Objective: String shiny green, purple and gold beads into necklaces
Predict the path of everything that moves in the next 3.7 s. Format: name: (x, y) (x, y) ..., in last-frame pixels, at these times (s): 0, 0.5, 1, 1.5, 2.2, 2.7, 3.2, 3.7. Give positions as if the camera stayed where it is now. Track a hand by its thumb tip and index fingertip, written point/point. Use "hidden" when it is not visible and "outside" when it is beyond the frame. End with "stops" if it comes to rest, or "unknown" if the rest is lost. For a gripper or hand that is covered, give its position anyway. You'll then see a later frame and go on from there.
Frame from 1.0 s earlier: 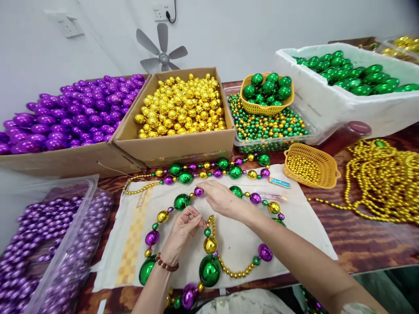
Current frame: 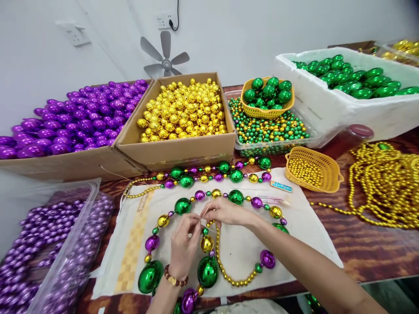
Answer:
pink thread snips: (277, 202) (277, 202) (277, 202) (277, 202) (275, 201) (249, 204) (214, 212) (212, 214)
left hand: (202, 225)/(203, 227) (196, 224)/(195, 225) (201, 220)/(198, 224) (199, 220)/(196, 219) (199, 211)/(194, 212) (201, 209)/(196, 211) stops
right hand: (205, 218)/(201, 223) (228, 210)/(226, 212) (220, 217)/(223, 220) (200, 201)/(200, 205) (275, 200)/(274, 200) (254, 207)/(248, 205) (221, 212)/(221, 214) (219, 216)/(216, 217)

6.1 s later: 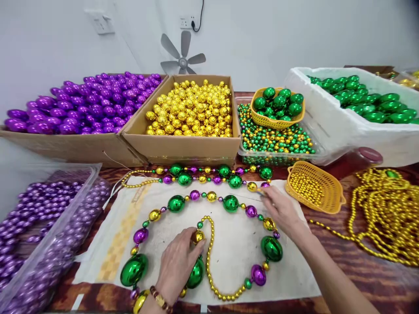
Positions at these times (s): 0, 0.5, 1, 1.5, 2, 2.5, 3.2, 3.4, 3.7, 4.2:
green, purple and gold bead necklace: (202, 242) (203, 222) (199, 212) (197, 212) stops
blue lighter: (262, 191) (212, 175) (203, 166) (196, 164) (198, 164) hidden hidden hidden hidden (277, 200)
left hand: (203, 240)/(200, 232) (191, 187)/(192, 177) (187, 174)/(188, 169) (183, 174)/(186, 167) (180, 178)/(185, 168) (181, 177)/(185, 168) (182, 177)/(186, 168) (182, 177)/(185, 167) (184, 178)/(186, 167) (183, 199)/(180, 181)
right hand: (262, 198)/(255, 191) (212, 182)/(209, 181) (204, 172)/(205, 176) (202, 168)/(197, 169) (196, 163)/(202, 176) (193, 163)/(201, 176) (194, 164)/(200, 176) (196, 165)/(199, 174) (221, 172)/(220, 176) (277, 202)/(274, 199)

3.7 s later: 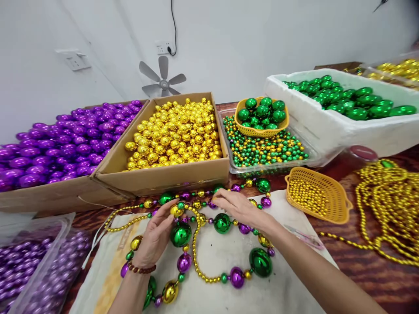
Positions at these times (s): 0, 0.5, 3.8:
green, purple and gold bead necklace: (194, 244) (197, 257) outside
left hand: (176, 215)/(177, 199) (174, 247)/(171, 222) outside/(327, 300)
right hand: (216, 201)/(216, 204) (284, 222)/(280, 217) unknown

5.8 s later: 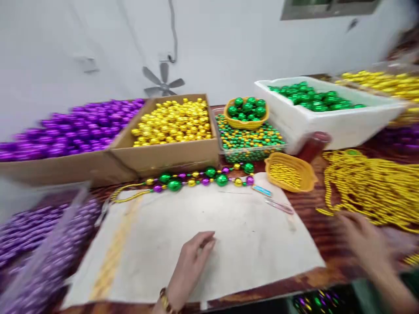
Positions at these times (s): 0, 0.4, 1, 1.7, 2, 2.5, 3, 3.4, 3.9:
long strand of small gold beads: (373, 188) hidden hidden (383, 199) (377, 199) (378, 201) (383, 201) stops
thin white thread: (226, 191) (169, 198) (165, 201) (192, 228) (188, 229) (187, 229) (192, 230) (192, 228) (196, 220)
left hand: (208, 241)/(213, 234) (163, 205)/(169, 205) (168, 206)/(169, 207) (248, 238)/(250, 239) (243, 235)/(245, 238) (243, 238)/(246, 243) (252, 245)/(254, 249) (258, 245)/(260, 256) (257, 234)/(258, 235)

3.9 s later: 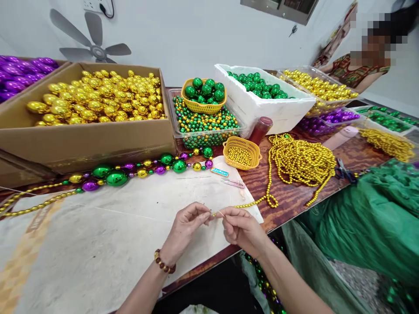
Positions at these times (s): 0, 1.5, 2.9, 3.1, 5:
long strand of small gold beads: (296, 166) (296, 163) (311, 165) (313, 165) (299, 182)
left hand: (209, 214)/(211, 215) (207, 210)/(208, 216) (206, 197)/(207, 191) (208, 193)/(211, 184) unknown
right hand: (225, 217)/(216, 216) (209, 204)/(206, 210) (210, 215)/(206, 220) (210, 216)/(205, 210) (297, 190)/(290, 187)

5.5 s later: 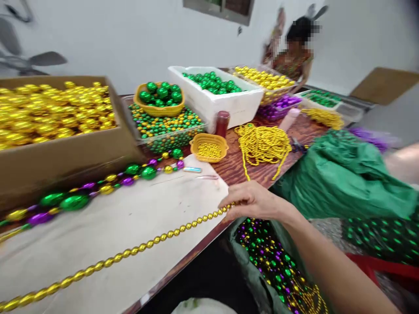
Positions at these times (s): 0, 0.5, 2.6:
long strand of small gold beads: (236, 201) (203, 220) (179, 257)
right hand: (227, 214)/(219, 213) (181, 259)/(177, 264) outside

